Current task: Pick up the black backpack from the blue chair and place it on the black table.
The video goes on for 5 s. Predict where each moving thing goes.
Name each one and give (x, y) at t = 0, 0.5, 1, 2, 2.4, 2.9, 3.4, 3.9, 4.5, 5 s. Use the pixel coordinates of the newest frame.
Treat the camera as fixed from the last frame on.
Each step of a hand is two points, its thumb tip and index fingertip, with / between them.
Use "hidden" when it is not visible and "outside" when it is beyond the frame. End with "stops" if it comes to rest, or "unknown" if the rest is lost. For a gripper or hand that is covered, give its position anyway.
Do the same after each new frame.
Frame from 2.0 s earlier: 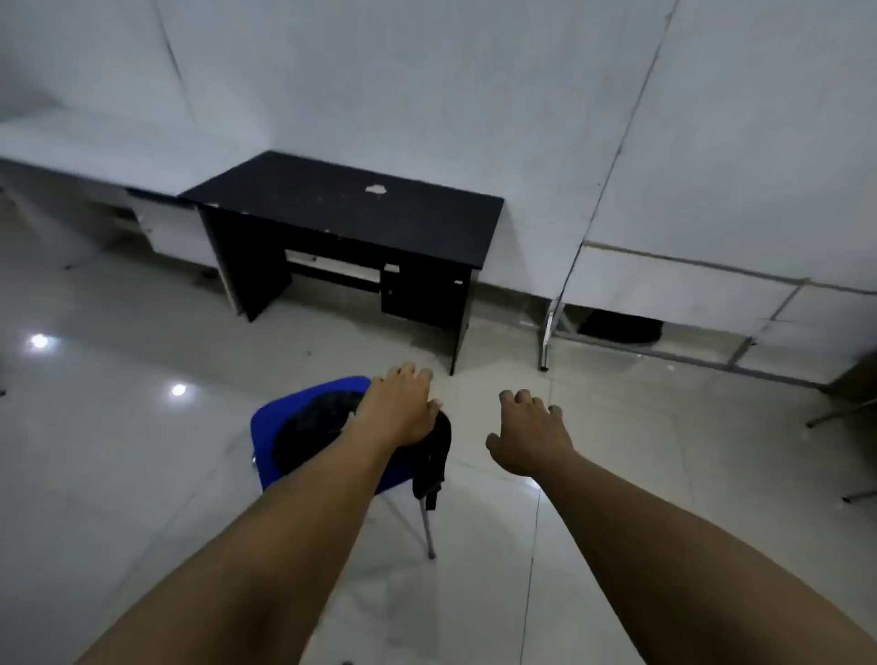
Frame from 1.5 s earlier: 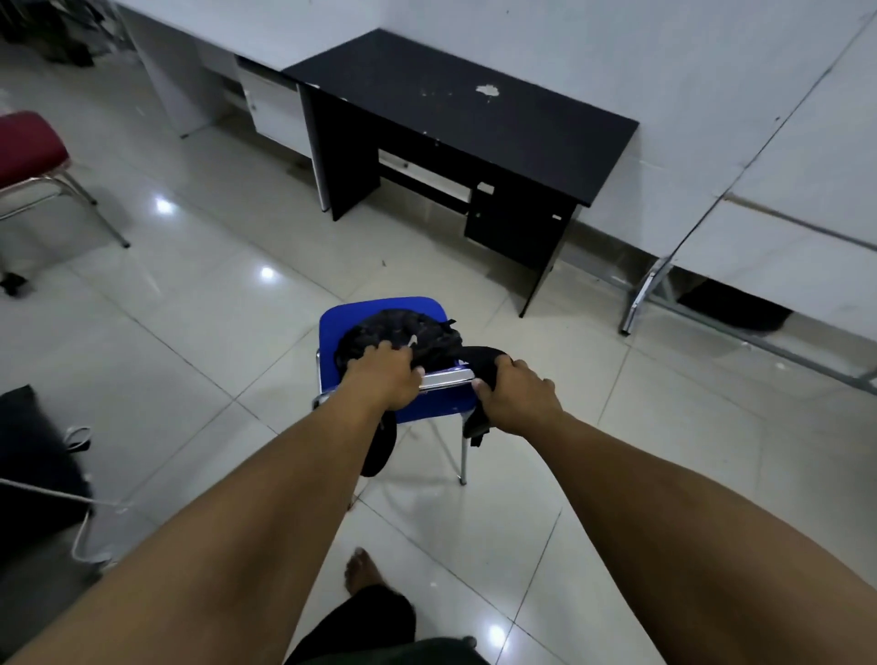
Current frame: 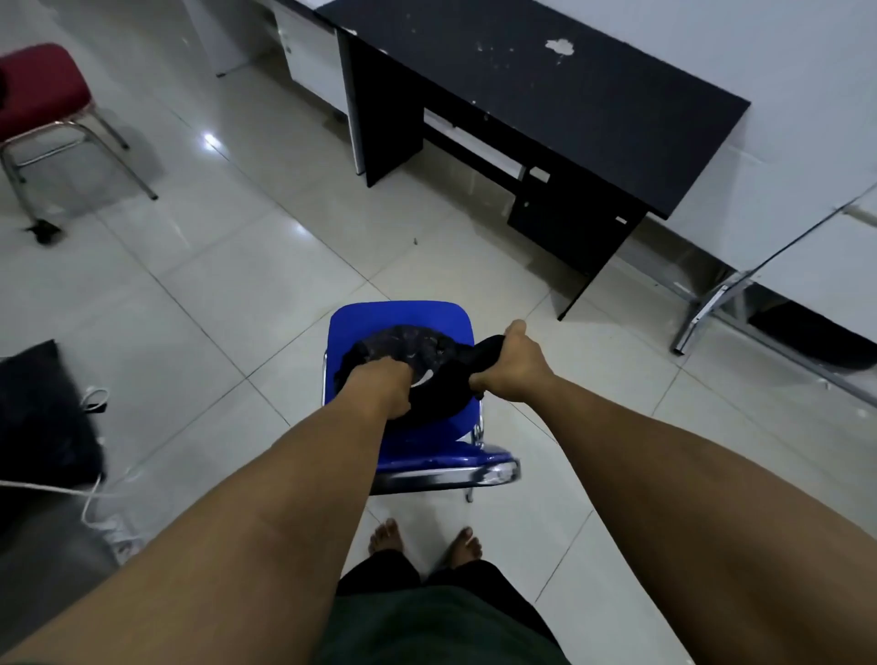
black backpack with white logo: (422, 373) (464, 353) (549, 370) (808, 153) (843, 43) (815, 4) (768, 6) (745, 40) (725, 69) (724, 65)
left hand: (403, 403)/(400, 389) (457, 299)/(454, 296) (617, 201)/(601, 195) (847, 31)/(823, 23) outside outside outside outside outside outside
right hand: (472, 385)/(503, 342) (467, 369)/(495, 345) (576, 259)/(610, 256) outside outside outside outside outside outside outside

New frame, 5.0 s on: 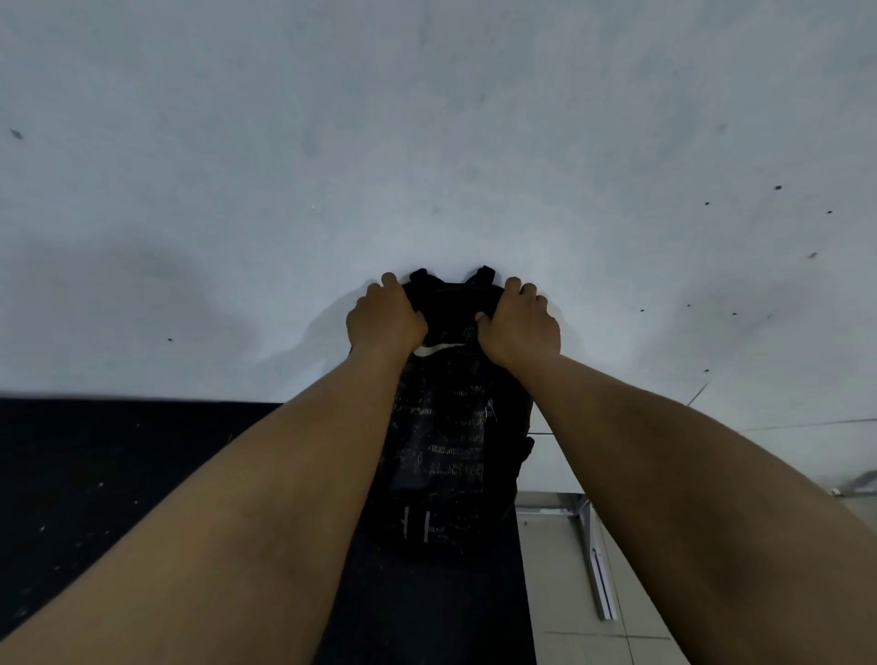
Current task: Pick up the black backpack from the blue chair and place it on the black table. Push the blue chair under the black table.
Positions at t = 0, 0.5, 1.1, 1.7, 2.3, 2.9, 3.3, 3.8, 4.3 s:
black backpack with white logo: (447, 417) (453, 412) (430, 400) stops
left hand: (417, 312)/(392, 294) (456, 331)/(431, 293) (546, 419)/(498, 372) outside outside unknown
right hand: (482, 311)/(508, 293) (523, 342)/(538, 313) (615, 439)/(624, 382) outside outside unknown

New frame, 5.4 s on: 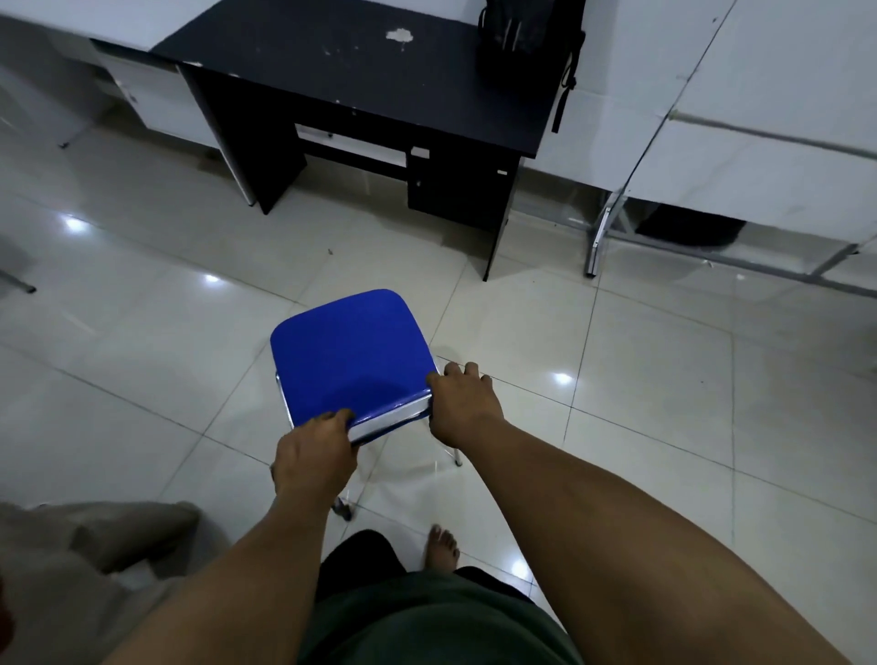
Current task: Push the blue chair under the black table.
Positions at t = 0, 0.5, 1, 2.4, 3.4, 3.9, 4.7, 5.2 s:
blue chair with chrome frame: (363, 384) (357, 376) (345, 351) (325, 323) (300, 236) (271, 208) (259, 174) (260, 136)
left hand: (359, 433)/(352, 416) (331, 446)/(332, 421) (292, 402)/(297, 378) (292, 349)/(292, 331) (258, 227)/(264, 219) (203, 197)/(211, 191) (190, 155)/(205, 149) (207, 117)/(217, 113)
right hand: (440, 414)/(433, 384) (431, 401)/(418, 380) (398, 361)/(385, 349) (382, 320)/(371, 311) (343, 224)/(333, 216) (287, 204)/(278, 199) (261, 172)/(262, 162) (266, 130)/(267, 123)

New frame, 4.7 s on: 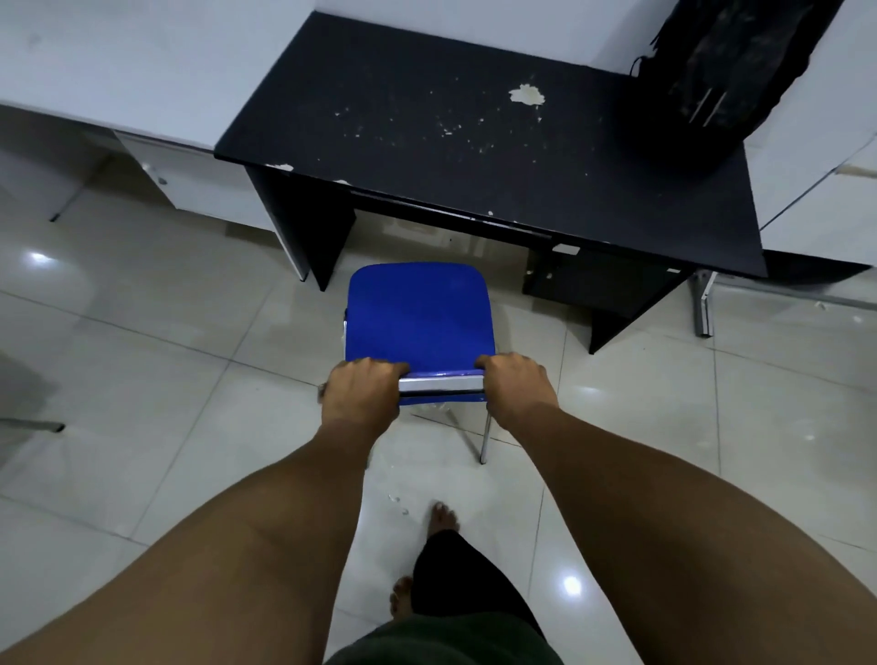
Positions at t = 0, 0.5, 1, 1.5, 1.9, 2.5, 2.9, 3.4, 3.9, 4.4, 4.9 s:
blue chair with chrome frame: (425, 346) (420, 306) (421, 290) (426, 280) (427, 276) (436, 281) (440, 284) (428, 285) (434, 275) (428, 248) (428, 248)
left hand: (390, 390)/(403, 371) (376, 299)/(387, 289) (360, 240)/(367, 235) (353, 193)/(363, 188) (354, 177)/(359, 170) (365, 181)/(373, 175) (378, 187)/(380, 180) (363, 185)/(366, 178) (355, 191)/(363, 185) (331, 216)/(334, 183) (274, 372)/(273, 355)
right hand: (483, 391)/(477, 371) (459, 308)/(455, 295) (436, 260)/(431, 247) (425, 221)/(419, 209) (424, 200)/(415, 187) (441, 195)/(436, 192) (447, 196)/(443, 191) (429, 205)/(427, 196) (435, 207)/(432, 200) (409, 225)/(416, 215) (320, 362)/(331, 359)

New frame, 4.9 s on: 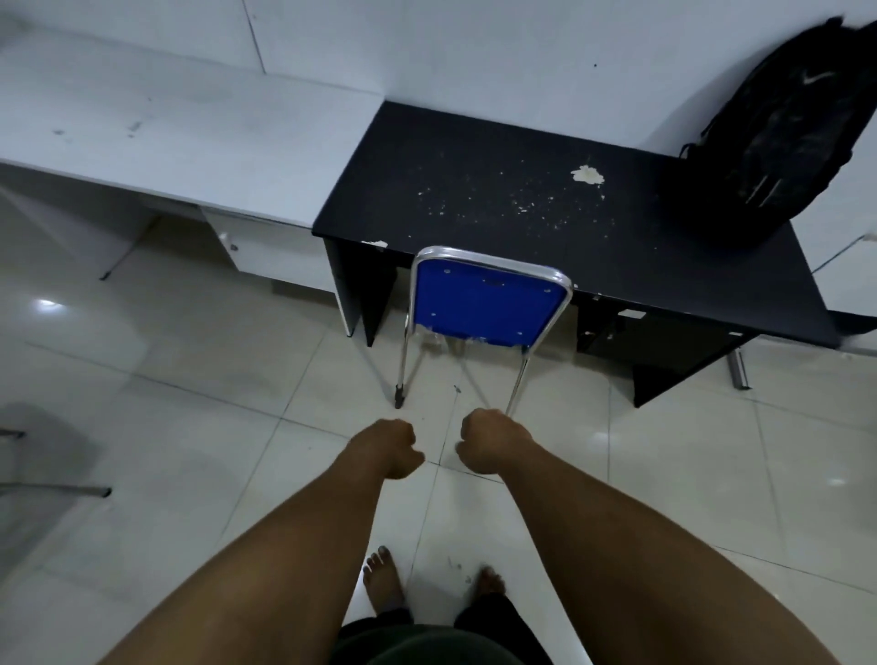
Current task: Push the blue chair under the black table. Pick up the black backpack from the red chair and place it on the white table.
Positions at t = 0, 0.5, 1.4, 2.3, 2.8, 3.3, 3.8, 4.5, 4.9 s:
left hand: (423, 456)/(408, 436) (405, 552)/(384, 526) outside outside outside outside outside outside outside
right hand: (464, 445)/(468, 440) (446, 553)/(456, 533) outside outside outside outside outside outside outside

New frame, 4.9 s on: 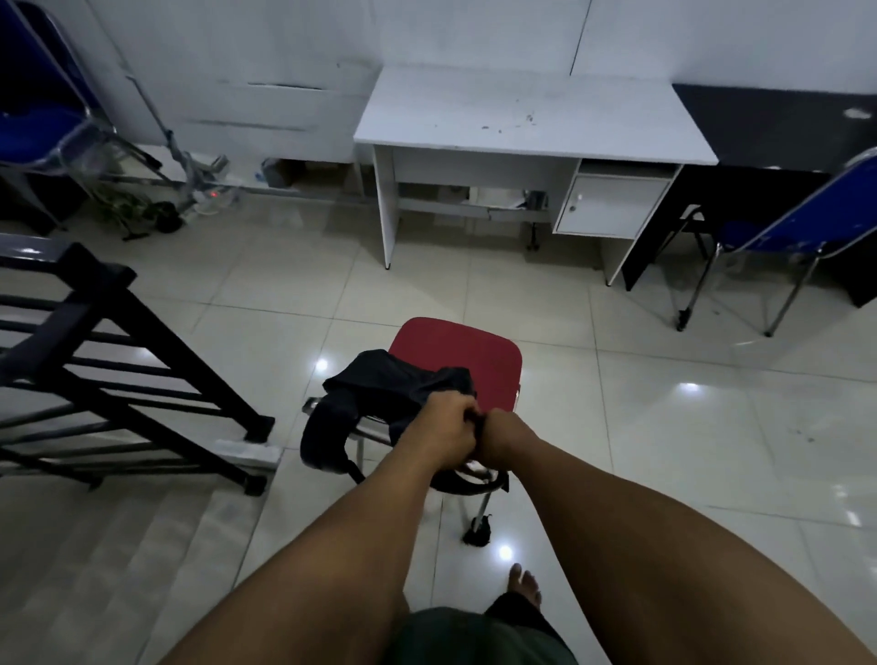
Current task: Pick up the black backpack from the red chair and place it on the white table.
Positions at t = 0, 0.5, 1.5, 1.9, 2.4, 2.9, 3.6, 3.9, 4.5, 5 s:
plain black backpack with top loop: (391, 398) (408, 404) (428, 387) (435, 381) (430, 391) (447, 384) (471, 335) (496, 333) (557, 373) (633, 346)
left hand: (463, 423)/(480, 420) (385, 401)/(362, 388) (387, 341)/(387, 330) (405, 328)/(402, 313) (393, 335)/(412, 330) (428, 310)/(427, 308) (477, 243)/(470, 253) (506, 237)/(503, 250) (534, 312)/(539, 269) (642, 275)/(638, 265)
right hand: (475, 443)/(478, 443) (413, 409)/(440, 445) (463, 387)/(481, 382) (456, 383)/(472, 380) (454, 379)/(461, 381) (458, 351)/(486, 338) (438, 293)/(483, 272) (520, 280)/(525, 276) (645, 312)/(628, 303) (743, 290)/(718, 276)

